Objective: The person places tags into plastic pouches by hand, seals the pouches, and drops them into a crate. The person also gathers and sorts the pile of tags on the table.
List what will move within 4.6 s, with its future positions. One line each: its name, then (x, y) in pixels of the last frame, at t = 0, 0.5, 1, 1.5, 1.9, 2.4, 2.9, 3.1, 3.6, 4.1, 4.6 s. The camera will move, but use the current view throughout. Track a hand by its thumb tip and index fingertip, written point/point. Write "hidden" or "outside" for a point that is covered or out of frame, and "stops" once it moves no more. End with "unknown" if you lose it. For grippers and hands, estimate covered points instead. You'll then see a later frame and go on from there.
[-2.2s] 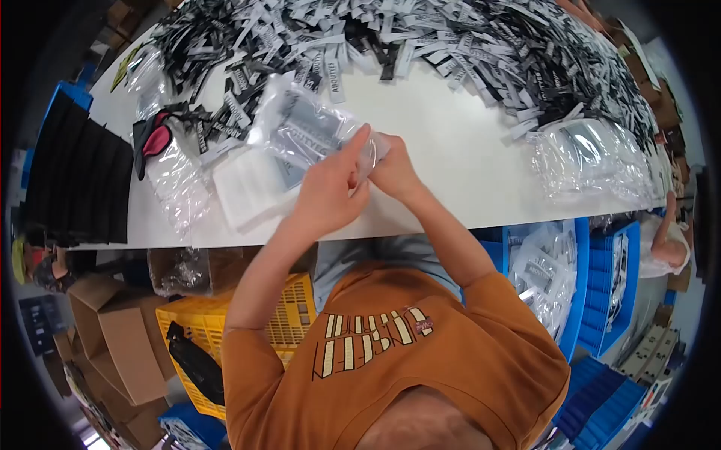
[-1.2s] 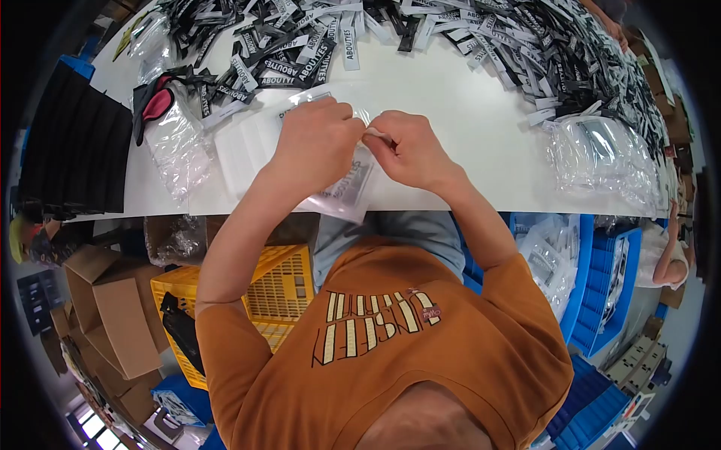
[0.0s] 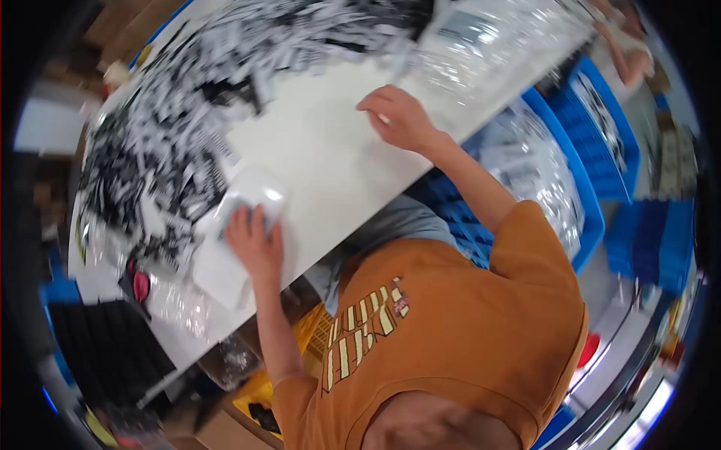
clear plastic pouch: (244, 209) (244, 209) (244, 209) (244, 209) (242, 211) (243, 203) (246, 171) (265, 167) (302, 136) (247, 142) (215, 137)
black and white tag pair: hidden hidden (202, 151) (202, 151) (196, 154) (256, 155) (256, 147) (249, 196) (234, 207) (257, 157) (245, 180)
black and white tag pair: hidden hidden (215, 170) (244, 161) (296, 133) stops
left hand: (276, 224)/(259, 207) (272, 241)/(257, 220) (263, 240)/(255, 227) (259, 237)/(249, 226) (249, 226)/(242, 217) (226, 215)/(229, 216) (249, 205)/(243, 177) (273, 205)/(267, 190) (252, 188)/(253, 181) (223, 183)/(217, 151) (225, 186)/(203, 152)
right hand: (373, 113)/(363, 107) (212, 183)/(197, 176) (244, 137)/(245, 122) (276, 135)/(265, 136) (210, 141)/(211, 135) (254, 168)/(265, 157) (258, 169)/(270, 176) (260, 201)/(266, 187) (256, 202)/(254, 188) (265, 171)/(269, 157) (244, 184)/(263, 178)

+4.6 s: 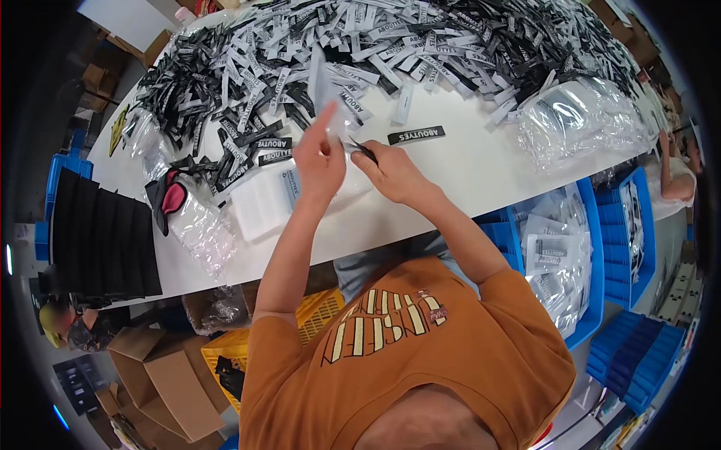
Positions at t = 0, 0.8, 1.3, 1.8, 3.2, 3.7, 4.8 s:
clear plastic pouch: (327, 99) (329, 115) (329, 182) (349, 192) hidden hidden hidden
black and white tag pair: (363, 150) (323, 128) (328, 196) (353, 198) hidden hidden hidden
black and white tag pair: (416, 135) (416, 135) (416, 135) (416, 135) (406, 107) (420, 75) (393, 116)
left hand: (333, 145)/(332, 106) (368, 177)/(382, 130) (344, 146)/(339, 149) (349, 162)/(352, 157) (330, 204)/(328, 184) (317, 195)/(320, 183) (318, 196)/(320, 183)
right hand: (355, 152)/(366, 156) (372, 155)/(369, 150) (368, 155)/(373, 161) (366, 166)/(370, 163) (403, 118)/(400, 102) (411, 79)/(420, 77) (399, 124)/(400, 112)

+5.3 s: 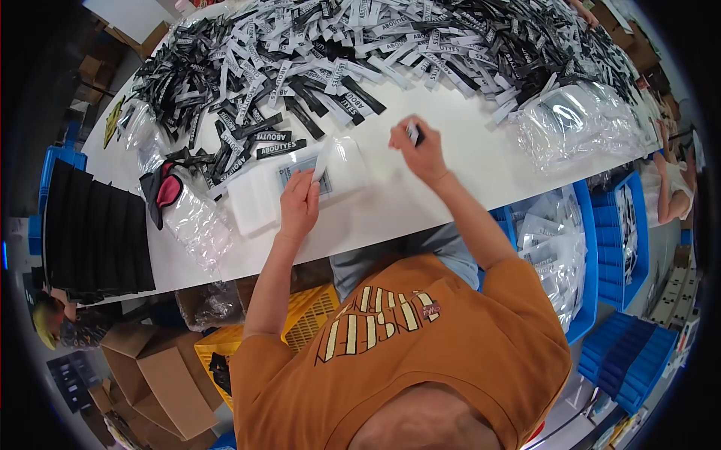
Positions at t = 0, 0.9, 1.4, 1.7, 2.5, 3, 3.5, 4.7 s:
clear plastic pouch: (314, 174) (338, 161) (354, 128) (396, 136) (385, 99) (350, 118) (350, 171) (496, 214)
black and white tag pair: (413, 134) (374, 159) (364, 164) (373, 173) (419, 149) (362, 131) (339, 183) (496, 211)
left hand: (314, 183)/(316, 173) (373, 184)/(361, 165) (361, 166)/(365, 161) (366, 149)/(372, 140) (392, 153)/(417, 121) (379, 166)/(387, 125) (368, 145)/(388, 118) (338, 170)/(325, 162)
right hand: (393, 128)/(398, 134) (364, 170)/(371, 162) (366, 170)/(372, 162) (378, 172)/(381, 163) (398, 145)/(395, 151) (381, 163)/(381, 163) (390, 154)/(388, 156) (525, 183)/(522, 185)

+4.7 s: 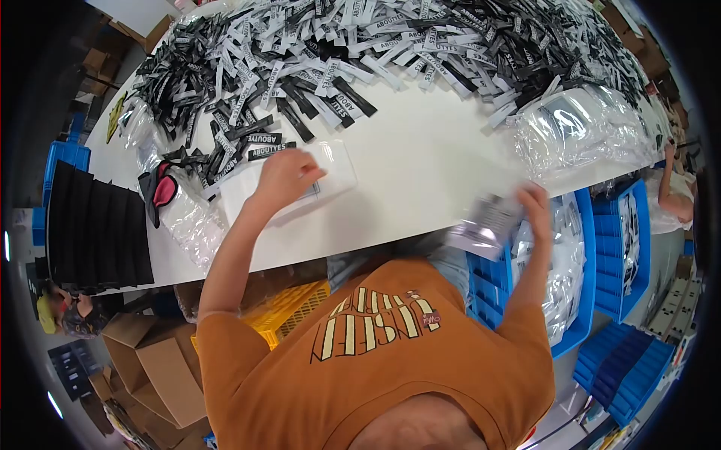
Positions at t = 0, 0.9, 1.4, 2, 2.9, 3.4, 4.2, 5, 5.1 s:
clear plastic pouch: (315, 180) (315, 180) (315, 180) (306, 172) (340, 162) (351, 151) (378, 133) (335, 98) (347, 98)
black and white tag pair: hidden (357, 81) (343, 90) (381, 140) (368, 137) (382, 138) (346, 162) (356, 157) (368, 156)
left hand: (322, 176)/(310, 168) (328, 198)/(322, 174) (327, 199)/(320, 175) (290, 182)/(293, 186) (354, 203)/(342, 164) (321, 179)/(330, 137) (341, 167)/(350, 157) (326, 149)/(335, 116) (340, 157)/(353, 127)
right hand: (519, 192)/(516, 194) (348, 88)/(354, 85) (342, 100)/(343, 91) (363, 141)/(378, 145) (345, 150)/(359, 150) (354, 148)/(357, 162) (349, 172)/(350, 158) (348, 165)/(359, 156) (349, 158)/(352, 148)

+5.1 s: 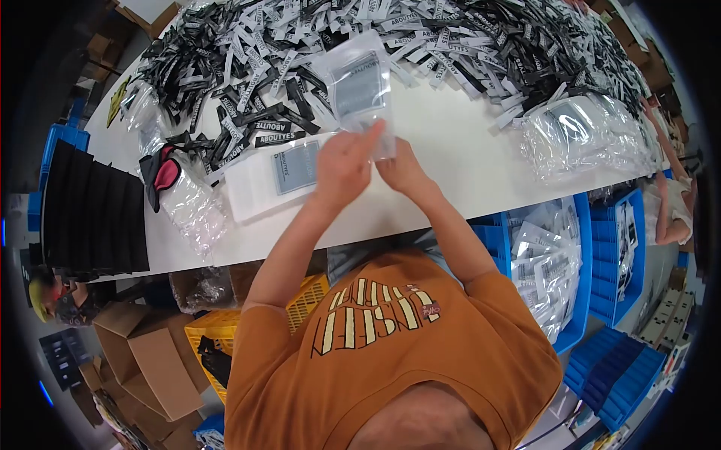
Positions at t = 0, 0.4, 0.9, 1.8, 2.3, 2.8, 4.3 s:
clear plastic pouch: (360, 90) (344, 105) (359, 143) (357, 173) (498, 226) hidden hidden
black and white tag pair: (382, 146) (364, 135) (363, 149) (359, 178) (499, 224) hidden hidden
left hand: (355, 145)/(372, 116) (363, 157)/(372, 119) (348, 134)/(373, 103) (360, 135)/(357, 134) (311, 163)/(305, 155) (331, 201)/(328, 175) (312, 181)/(316, 163)
right hand: (363, 147)/(366, 138) (364, 150)/(365, 153) (374, 154)/(368, 151) (383, 148)/(390, 151) (531, 196)/(529, 197) (436, 117)/(433, 110) (353, 132)/(358, 145)

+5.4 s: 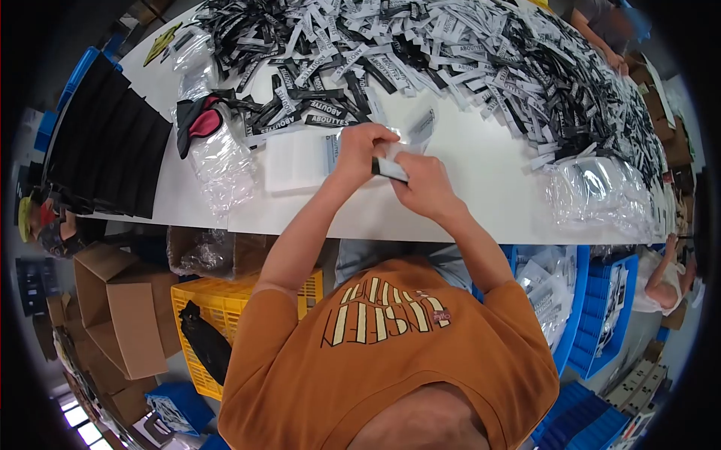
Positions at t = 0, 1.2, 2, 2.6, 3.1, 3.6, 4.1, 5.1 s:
clear plastic pouch: (411, 135) (385, 108) (370, 168) (374, 176) (423, 207) hidden hidden hidden
black and white tag pair: (389, 170) (403, 149) (360, 177) (379, 190) (432, 212) hidden hidden hidden
black and white tag pair: hidden hidden hidden hidden hidden hidden (473, 78) (434, 117)
left hand: (389, 148)/(395, 137) (393, 161)/(410, 125) (394, 163)/(405, 146) (400, 140)/(393, 145) (404, 158)/(390, 152) (358, 186)/(360, 155) (353, 184)/(358, 152) (362, 184)/(367, 150)
right hand: (393, 177)/(399, 169) (399, 164)/(398, 163) (403, 170)/(398, 165) (420, 165)/(421, 168) (467, 187)/(467, 188) (578, 238)/(583, 233) (478, 85)/(478, 80) (418, 118)/(423, 125)

